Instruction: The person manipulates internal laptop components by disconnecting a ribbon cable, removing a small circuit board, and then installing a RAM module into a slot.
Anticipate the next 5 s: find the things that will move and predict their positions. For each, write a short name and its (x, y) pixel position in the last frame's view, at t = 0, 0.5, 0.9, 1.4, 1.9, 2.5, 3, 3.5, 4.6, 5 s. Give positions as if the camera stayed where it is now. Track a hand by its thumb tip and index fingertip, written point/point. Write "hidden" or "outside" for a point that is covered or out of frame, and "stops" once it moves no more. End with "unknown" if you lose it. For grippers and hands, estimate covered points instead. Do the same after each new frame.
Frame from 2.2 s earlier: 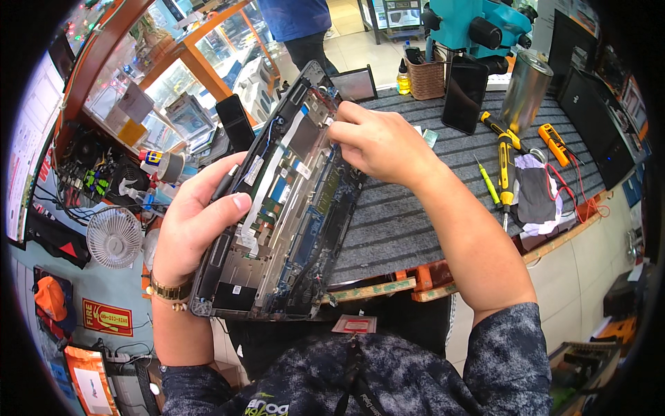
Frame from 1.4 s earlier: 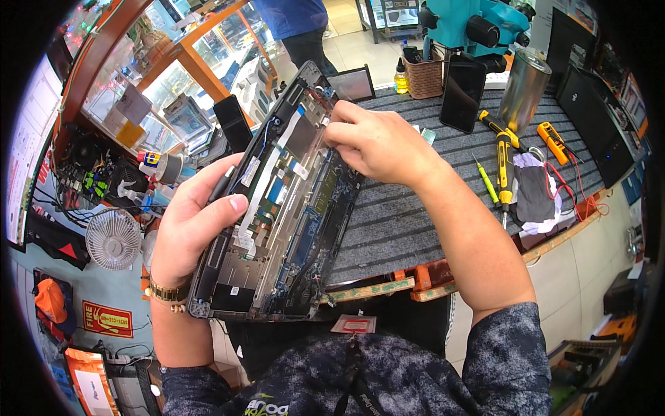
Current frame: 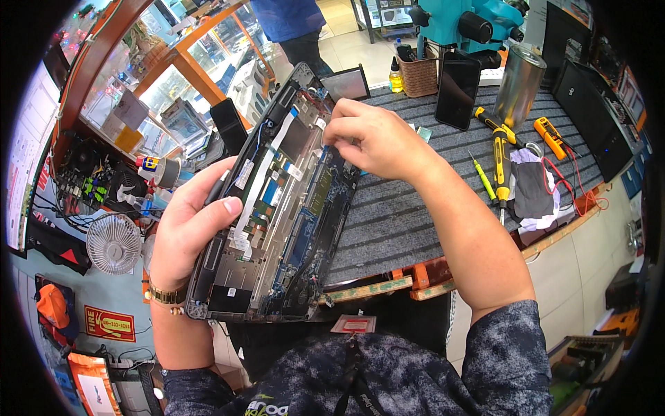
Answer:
right hand: (339, 142)/(332, 138) (327, 148)/(332, 139) (328, 149)/(335, 140) (327, 149)/(335, 141) (329, 147)/(334, 140) (331, 143)/(331, 137) (334, 145)/(327, 140) stops

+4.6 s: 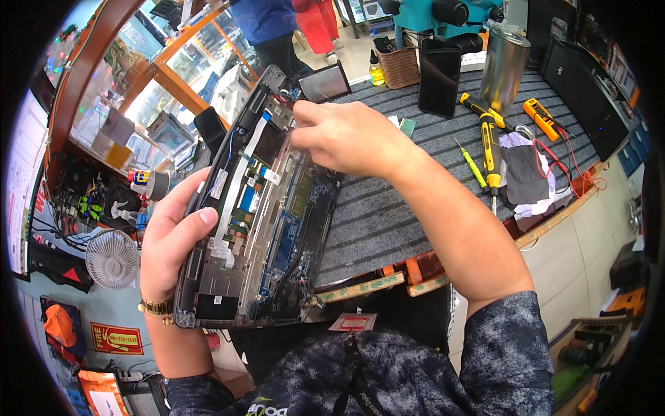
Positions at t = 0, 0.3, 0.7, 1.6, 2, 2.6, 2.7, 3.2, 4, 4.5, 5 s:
right hand: (314, 151)/(305, 142) (312, 150)/(304, 144) (313, 150)/(305, 144) (317, 140)/(308, 139) (306, 148)/(309, 139) (302, 149)/(315, 142) (302, 149)/(315, 142) (303, 147)/(313, 141) (302, 145)/(313, 141) (300, 142)/(314, 143) (304, 137)/(311, 142)

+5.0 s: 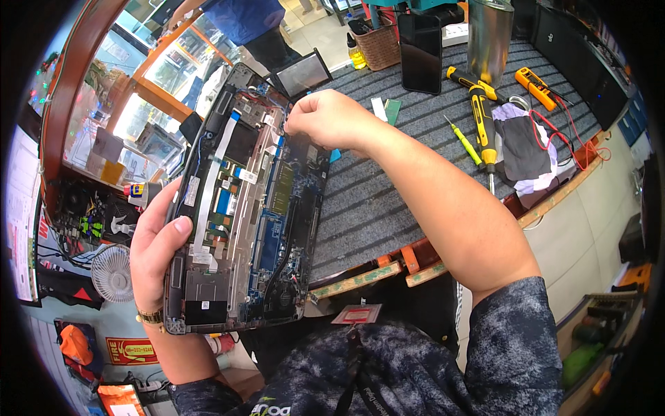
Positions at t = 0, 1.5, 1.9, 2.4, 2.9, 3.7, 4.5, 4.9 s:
opened black laptop: (246, 206) (244, 210) (243, 205) (243, 206) (243, 207) (239, 229) (239, 229) (245, 224)
black charger cable with barrel plug: hidden hidden hidden hidden hidden (146, 223) (216, 314) (198, 302)
left hand: (180, 220)/(189, 178) (186, 225)/(195, 182) (186, 220)/(196, 177) (186, 219)/(196, 176) (185, 219)/(195, 178) (137, 223)/(172, 209) (212, 315)/(227, 319) (221, 317)/(212, 276)
right hand: (283, 131)/(292, 135) (288, 136)/(292, 143) (286, 139)/(298, 92) (284, 139)/(291, 105) (283, 143)/(291, 103) (304, 121)/(306, 83) (383, 165)/(384, 155) (315, 190)/(316, 157)

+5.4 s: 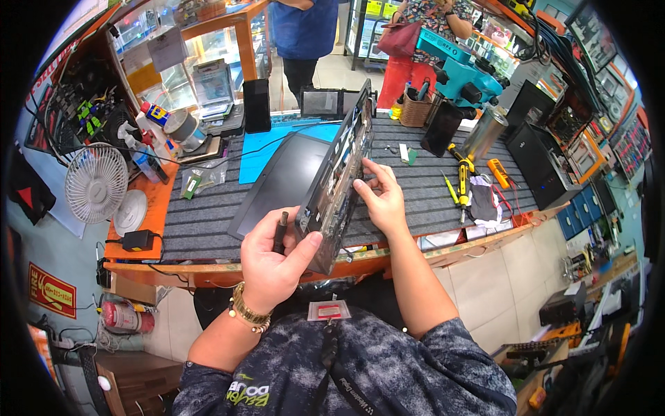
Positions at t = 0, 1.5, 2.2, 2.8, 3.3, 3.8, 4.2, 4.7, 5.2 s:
green RAM module with white label: (191, 185) (191, 185) (188, 185) (270, 235) (290, 256) (371, 164) (356, 169) stops
black charger cable with barrel plug: (281, 230) (184, 188) (170, 193) (218, 243) (224, 268) (192, 220) (294, 112) (304, 122) (304, 124)
left hand: (317, 235)/(304, 213) (187, 192)/(181, 193) (189, 197)/(186, 206) (256, 252)/(244, 257) (228, 279)/(247, 289) (189, 223)/(230, 239) (319, 118)/(322, 116) (331, 133)/(328, 118) (332, 135)/(330, 121)
right hand: (354, 184)/(363, 160) (412, 165)/(424, 147) (395, 209)/(401, 181) (286, 266)/(286, 193) (307, 277)/(314, 211) (366, 182)/(378, 154) (349, 192)/(362, 159) (346, 191)/(358, 158) (354, 183)/(357, 157)

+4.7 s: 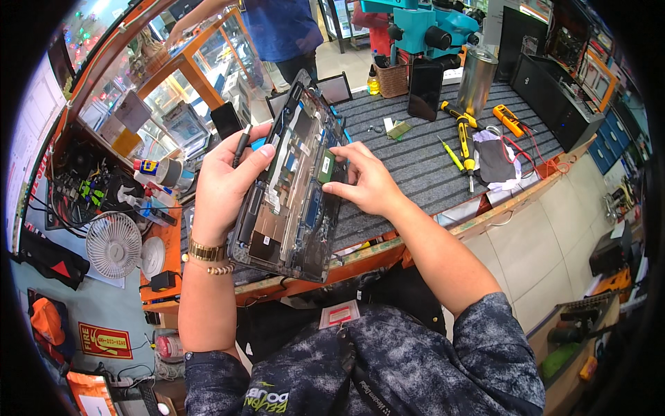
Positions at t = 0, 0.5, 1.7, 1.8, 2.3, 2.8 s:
opened black laptop: (292, 182) (292, 183) (293, 184) (291, 184) (290, 201) (290, 201)
black charger cable with barrel plug: (242, 146) (244, 147) (258, 148) (256, 147) (228, 287) (356, 278)
left hand: (269, 146)/(270, 130) (271, 149)/(273, 131) (275, 150)/(283, 133) (277, 147)/(283, 132) (215, 282)/(233, 289) (351, 291)/(360, 292)
right hand: (326, 191)/(333, 152) (334, 180)/(331, 152) (331, 172)/(338, 138) (335, 171)/(341, 136) (361, 107)/(366, 115) (351, 264)/(362, 263)

